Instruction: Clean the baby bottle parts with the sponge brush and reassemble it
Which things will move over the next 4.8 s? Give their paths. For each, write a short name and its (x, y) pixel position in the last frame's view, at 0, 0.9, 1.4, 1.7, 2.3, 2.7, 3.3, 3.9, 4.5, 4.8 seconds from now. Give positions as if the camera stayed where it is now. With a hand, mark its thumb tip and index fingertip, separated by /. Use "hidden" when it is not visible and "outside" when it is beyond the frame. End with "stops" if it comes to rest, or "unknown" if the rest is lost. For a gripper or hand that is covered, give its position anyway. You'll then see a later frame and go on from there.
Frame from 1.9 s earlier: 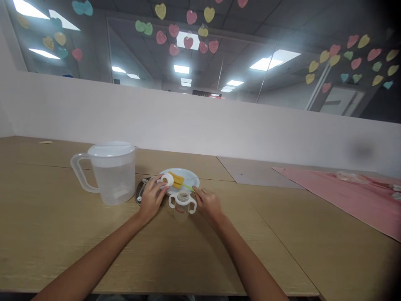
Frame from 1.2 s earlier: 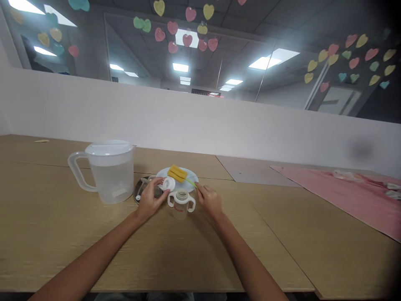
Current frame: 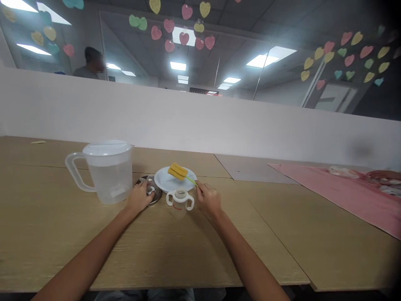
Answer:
clear baby bottle with white handles: (180, 202) (185, 204) (172, 194) (155, 180) (152, 179) (153, 177) (161, 182) (155, 172) (150, 175) (159, 183)
yellow sponge brush with green handle: (184, 175) (185, 174) (200, 167) (186, 173) (176, 182) (177, 182) (178, 185) (189, 175) (213, 169) (204, 183)
left hand: (153, 188)/(151, 183) (186, 214)/(186, 203) (175, 199)/(177, 193) (163, 184)/(156, 173) (158, 184)/(151, 170) (153, 181)/(150, 167) (157, 184)/(161, 173) (150, 176)/(153, 163) (158, 179)/(152, 172) unknown
right hand: (199, 186)/(196, 181) (200, 185)/(197, 181) (205, 182)/(206, 179) (200, 188)/(196, 183) (198, 195)/(190, 187) (199, 194)/(191, 188) (200, 193)/(193, 188) (210, 185)/(203, 179) (219, 182)/(218, 178) (211, 192)/(209, 190)

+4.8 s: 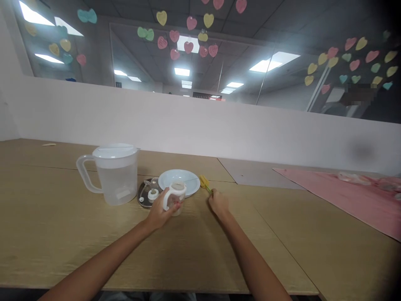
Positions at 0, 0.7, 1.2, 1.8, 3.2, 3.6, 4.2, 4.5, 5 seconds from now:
clear baby bottle with white handles: (163, 185) (184, 204) stops
yellow sponge brush with green handle: (207, 186) (205, 186) (203, 188) (203, 188) (197, 187) (198, 188) (197, 197) stops
clear straw with round top: (147, 185) (147, 185) (147, 185) (147, 185) hidden (147, 187) (155, 171) (164, 170) (171, 178)
right hand: (214, 196)/(212, 194) (209, 197)/(208, 196) (202, 197)/(204, 198) (203, 194)/(205, 196) (204, 190)/(201, 189) (204, 190)/(202, 190) (204, 186)/(201, 185) (202, 176)/(200, 175) (199, 177)/(199, 177)

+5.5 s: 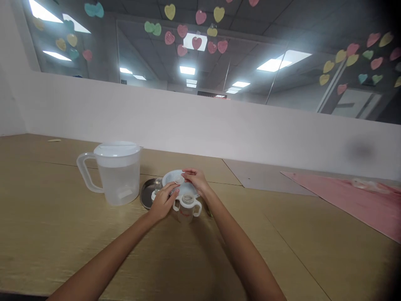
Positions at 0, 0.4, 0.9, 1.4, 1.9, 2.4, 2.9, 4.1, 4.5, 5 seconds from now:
left hand: (178, 190)/(182, 185) (178, 188)/(177, 187) (178, 188)/(178, 184) (178, 189)/(179, 185) (180, 188)/(180, 190) (179, 189)/(181, 189) (181, 186)/(182, 184) (182, 182)/(183, 181) (181, 184)/(183, 184) (179, 184)/(181, 184)
right hand: (182, 173)/(182, 171) (193, 157)/(189, 158) (199, 159)/(191, 164) (189, 165)/(183, 170) (178, 173)/(176, 181) (173, 169)/(179, 185) (175, 169)/(177, 182) (179, 174)/(184, 179) (184, 168)/(186, 174) (189, 160)/(192, 171)

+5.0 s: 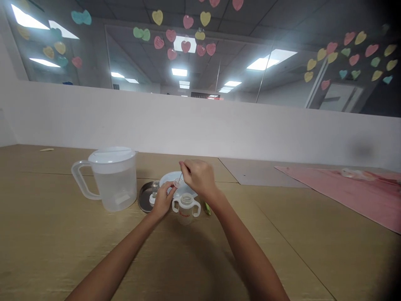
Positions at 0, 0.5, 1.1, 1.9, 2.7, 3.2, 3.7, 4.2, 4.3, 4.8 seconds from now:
white bottle collar with nipple: (153, 199) (153, 199) hidden hidden (157, 197) (157, 198) (153, 189) (176, 180) stops
clear straw with round top: (175, 184) (174, 183) (182, 189) (190, 175) (188, 176) (186, 200) hidden hidden hidden hidden
thin wire straw brush: (180, 177) (208, 152) (193, 185) (177, 187) (177, 187) (177, 187) hidden hidden hidden hidden
left hand: (176, 186)/(178, 185) (174, 184)/(175, 183) (182, 187)/(182, 188) (169, 179)/(170, 178) (155, 193)/(160, 190) (155, 194)/(159, 193) (152, 185)/(154, 182) (174, 181)/(178, 178) (172, 179)/(173, 175) (171, 176)/(165, 171)
right hand: (183, 162)/(187, 172) (225, 141)/(227, 158) (197, 181)/(200, 180) (188, 168)/(183, 168) (187, 169)/(183, 169) (178, 189)/(184, 184) (180, 201)/(186, 191) (172, 186)/(171, 178) (173, 185)/(172, 179) (171, 182)/(172, 176)

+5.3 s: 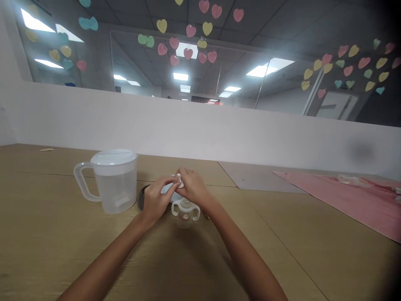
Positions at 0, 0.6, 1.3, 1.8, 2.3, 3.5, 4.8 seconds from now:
white bottle collar with nipple: (179, 181) (188, 184) (186, 202) stops
clear bottle cap: hidden (155, 192) (155, 192) (155, 192) (155, 192) (155, 190) (187, 184)
left hand: (177, 184)/(176, 179) (188, 217)/(180, 189) (188, 215)/(183, 196) (188, 215)/(183, 198) (188, 215)/(183, 199) (156, 188)/(159, 182) (182, 195)/(181, 181)
right hand: (176, 183)/(177, 178) (183, 188)/(183, 184) (187, 198)/(189, 197) (181, 197)/(185, 188) (177, 201)/(183, 187) (175, 192)/(184, 182) (186, 196)/(185, 180)

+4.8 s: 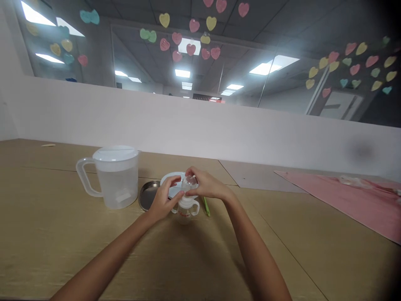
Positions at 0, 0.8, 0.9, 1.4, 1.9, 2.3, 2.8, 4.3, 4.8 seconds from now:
clear bottle cap: (189, 181) (187, 190) (187, 191) (188, 191) (190, 191) (188, 191) (189, 191) (189, 189) (187, 194)
left hand: (184, 192)/(182, 178) (188, 208)/(186, 195) stops
right hand: (187, 193)/(186, 177) (189, 203)/(182, 189) (189, 204)/(183, 189) (187, 205)/(179, 185) (189, 201)/(184, 185) (185, 200)/(182, 187) (186, 199)/(182, 186) (185, 177)/(186, 186) (184, 201)/(184, 194)

